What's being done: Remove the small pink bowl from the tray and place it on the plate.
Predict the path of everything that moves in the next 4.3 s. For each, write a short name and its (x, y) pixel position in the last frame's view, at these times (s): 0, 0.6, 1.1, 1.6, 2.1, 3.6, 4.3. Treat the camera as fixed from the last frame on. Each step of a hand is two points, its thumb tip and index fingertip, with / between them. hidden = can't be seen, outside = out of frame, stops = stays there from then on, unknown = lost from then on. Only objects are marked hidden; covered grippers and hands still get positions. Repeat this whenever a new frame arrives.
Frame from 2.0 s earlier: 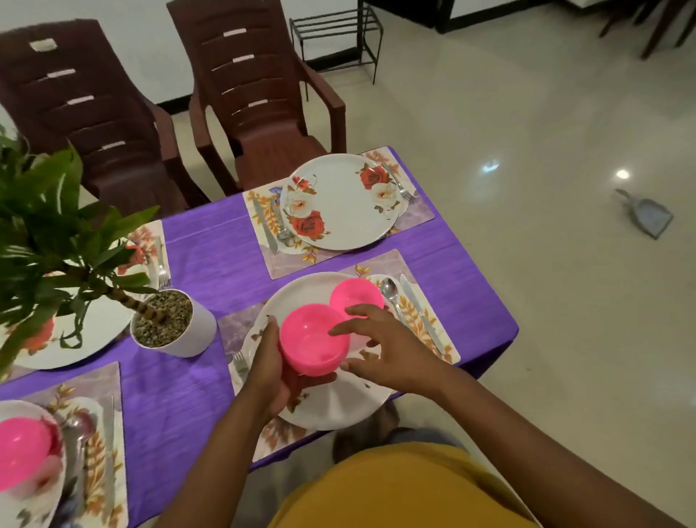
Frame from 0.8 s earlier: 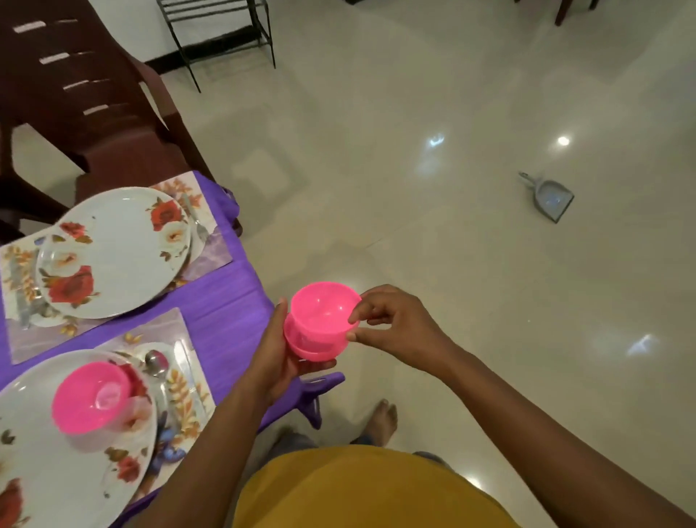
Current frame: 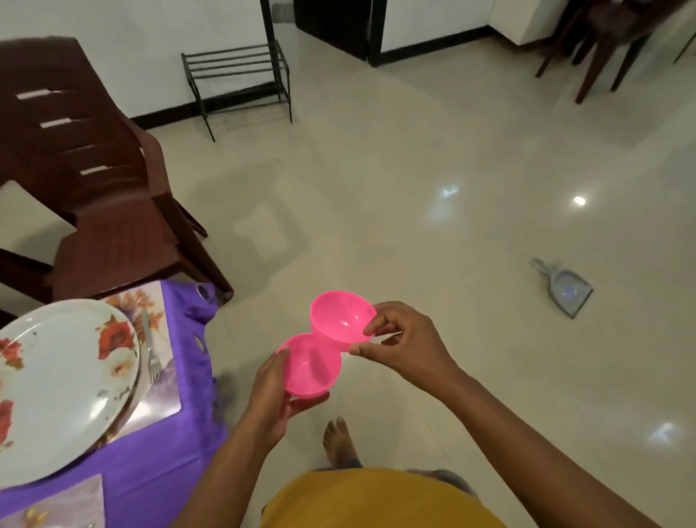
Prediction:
small pink bowl: (343, 319) (293, 198) (205, 178) (83, 219) outside outside hidden
small pink bowl: (309, 365) (281, 240) (210, 228) (98, 264) (67, 314) (30, 377) outside
left hand: (293, 349)/(302, 344) (258, 245)/(267, 253) (190, 257)/(194, 254) (151, 263)/(104, 303) (70, 352)/(71, 361) (76, 386)/(81, 396) outside
right hand: (351, 349)/(370, 334) (310, 213)/(318, 204) (228, 179)/(229, 172) (110, 213)/(107, 202) (21, 257)/(8, 257) outside outside

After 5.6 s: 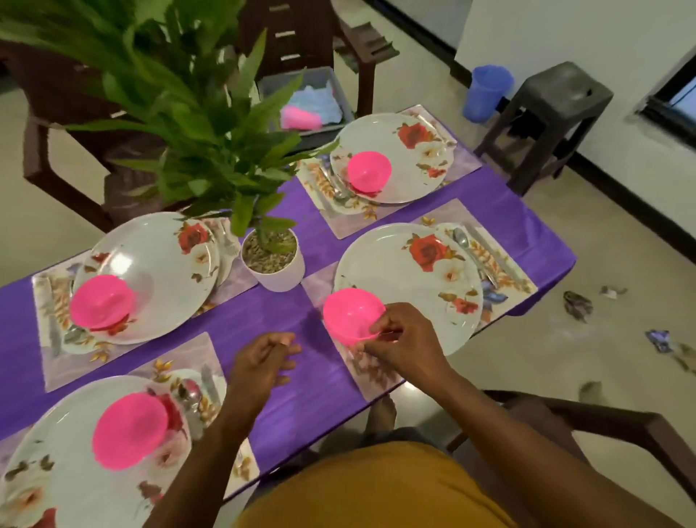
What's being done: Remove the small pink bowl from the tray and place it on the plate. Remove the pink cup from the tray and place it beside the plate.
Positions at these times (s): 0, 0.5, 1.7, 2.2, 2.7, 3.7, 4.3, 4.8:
small pink bowl: (353, 317) (389, 290) (427, 250) stops
left hand: (282, 343)/(292, 339) (323, 309)/(330, 308) (400, 273)/(401, 267) (434, 243)/(435, 237) (517, 202)/(518, 199) (590, 127)/(588, 128) (500, 81)/(500, 81) (430, 54)/(429, 56)
right hand: (359, 347)/(374, 332) (389, 321)/(407, 308) (455, 269)/(447, 246) (494, 230)/(488, 214) (569, 183)/(563, 179) (632, 105)/(622, 107) (529, 52)/(522, 54) (448, 37)/(444, 39)

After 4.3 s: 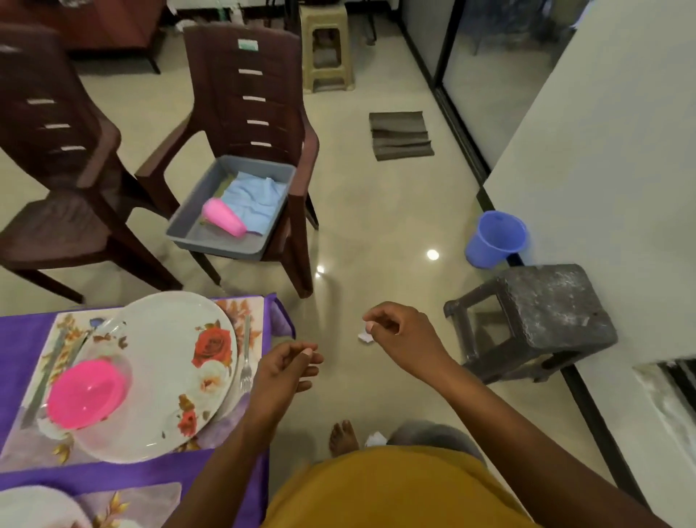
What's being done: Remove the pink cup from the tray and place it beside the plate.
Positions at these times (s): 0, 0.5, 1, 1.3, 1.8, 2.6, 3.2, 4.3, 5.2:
translucent pink cup: (224, 217) (224, 217) (224, 217) (224, 217) (224, 217) (219, 202) (215, 185) (235, 280) (170, 319)
left hand: (306, 349)/(313, 345) (264, 257)/(270, 255) (232, 215)/(237, 213) (215, 202)/(220, 202) (216, 205)/(218, 206) (209, 190)/(207, 205) (175, 174)/(203, 180) (169, 276)/(184, 278) (76, 337)/(111, 365)
right hand: (369, 323)/(364, 318) (312, 236)/(309, 236) (273, 175)/(270, 176) (243, 166)/(242, 167) (231, 186)/(232, 188) (226, 193)/(220, 194) (196, 164)/(183, 173) (194, 263)/(189, 269) outside

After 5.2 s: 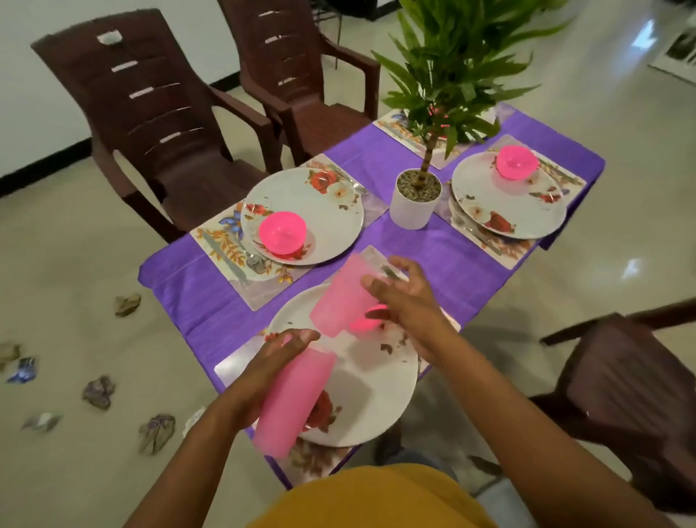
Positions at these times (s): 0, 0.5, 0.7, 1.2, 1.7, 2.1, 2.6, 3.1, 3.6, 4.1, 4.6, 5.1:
translucent pink cup: (346, 296) (372, 246) (367, 252) stops
translucent pink cup: hidden hidden hidden hidden hidden hidden (489, 257) (548, 229) (554, 185) (557, 139) (528, 115) (516, 127)
translucent pink cup: (294, 401) (336, 364) (351, 368) (361, 373) (370, 359) (409, 351) (503, 298) (567, 261) (540, 227) (524, 195) (527, 204) (537, 208)
left hand: (311, 331)/(317, 333) (327, 303)/(328, 316) (334, 311)/(334, 321) (337, 309)/(342, 323) (353, 285)/(381, 318) (409, 286)/(429, 319) (514, 242)/(505, 273) (576, 211)/(565, 234) (551, 182)/(531, 204) (545, 153)/(510, 171) (537, 171)/(499, 181) (536, 176)/(506, 189)
right hand: (363, 283)/(383, 262) (368, 258)/(379, 221) (366, 265)/(372, 226) (365, 268)/(376, 217) (384, 314)/(376, 314) (435, 321)/(430, 311) (519, 236)/(507, 233) (586, 200)/(566, 214) (600, 150)/(578, 166) (586, 115)/(582, 120) (542, 112)/(544, 91) (535, 125)/(525, 105)

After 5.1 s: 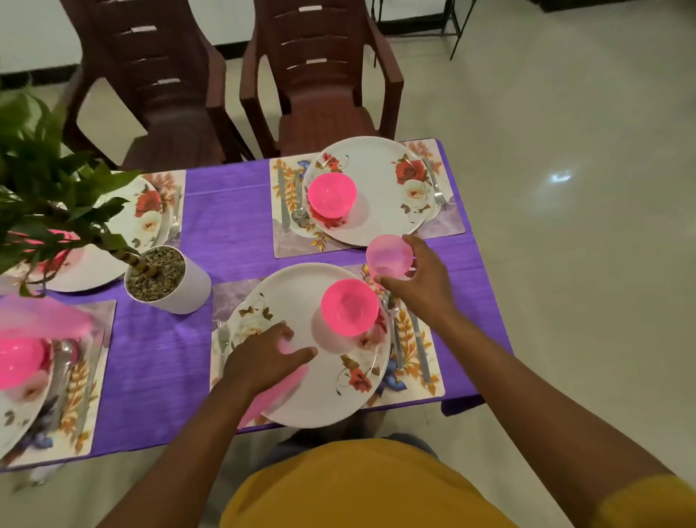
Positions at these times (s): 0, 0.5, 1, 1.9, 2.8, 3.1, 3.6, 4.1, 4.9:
translucent pink cup: hidden hidden hidden hidden (660, 181) (630, 144) (574, 71) (474, 63) (353, 103)
translucent pink cup: (272, 390) (272, 389) (289, 424) (628, 389) (648, 222) (627, 182) (587, 131) (503, 111) (442, 128)
left hand: (316, 346)/(294, 333) (312, 342)/(295, 335) (343, 363)/(330, 371) (671, 318)/(674, 354) (687, 170)/(668, 189) (653, 132)/(639, 148) (580, 75)/(551, 108) (483, 61)/(468, 94) (395, 109)/(397, 130)
right hand: (373, 277)/(403, 238) (374, 284)/(404, 242) (402, 327)/(403, 304) (659, 369)/(646, 361) outside/(675, 163) (668, 118)/(634, 141) (610, 34)/(580, 55) (496, 29)/(475, 45) (357, 76)/(338, 86)

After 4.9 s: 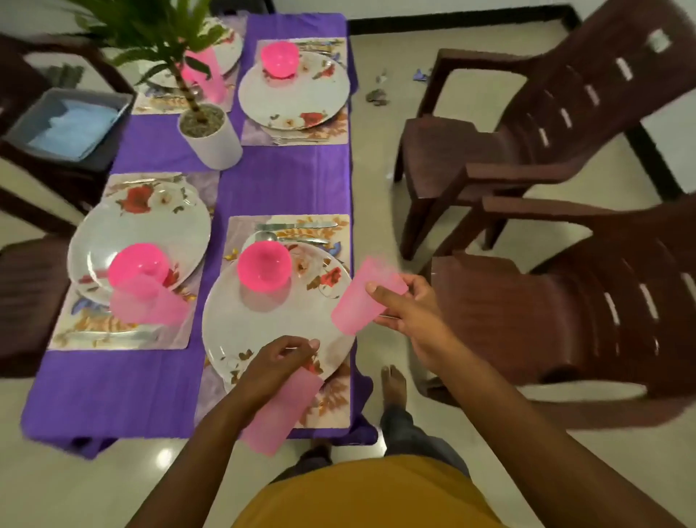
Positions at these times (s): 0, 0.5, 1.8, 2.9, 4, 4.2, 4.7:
translucent pink cup: (368, 295) (334, 265) (224, 216) (228, 223) stops
translucent pink cup: (282, 409) (298, 428) (318, 349) (291, 285) (289, 103) (289, 88) (285, 15)
left hand: (318, 340)/(317, 349) (301, 344)/(305, 356) (294, 294)/(266, 323) (229, 244)/(259, 258) (292, 104)/(288, 122) (288, 96)/(282, 111) (308, 77)/(287, 94)
right hand: (366, 287)/(389, 274) (331, 260)/(351, 235) (231, 231)/(206, 196) (269, 244)/(250, 247) (277, 79)/(275, 102) (281, 58)/(276, 84) outside

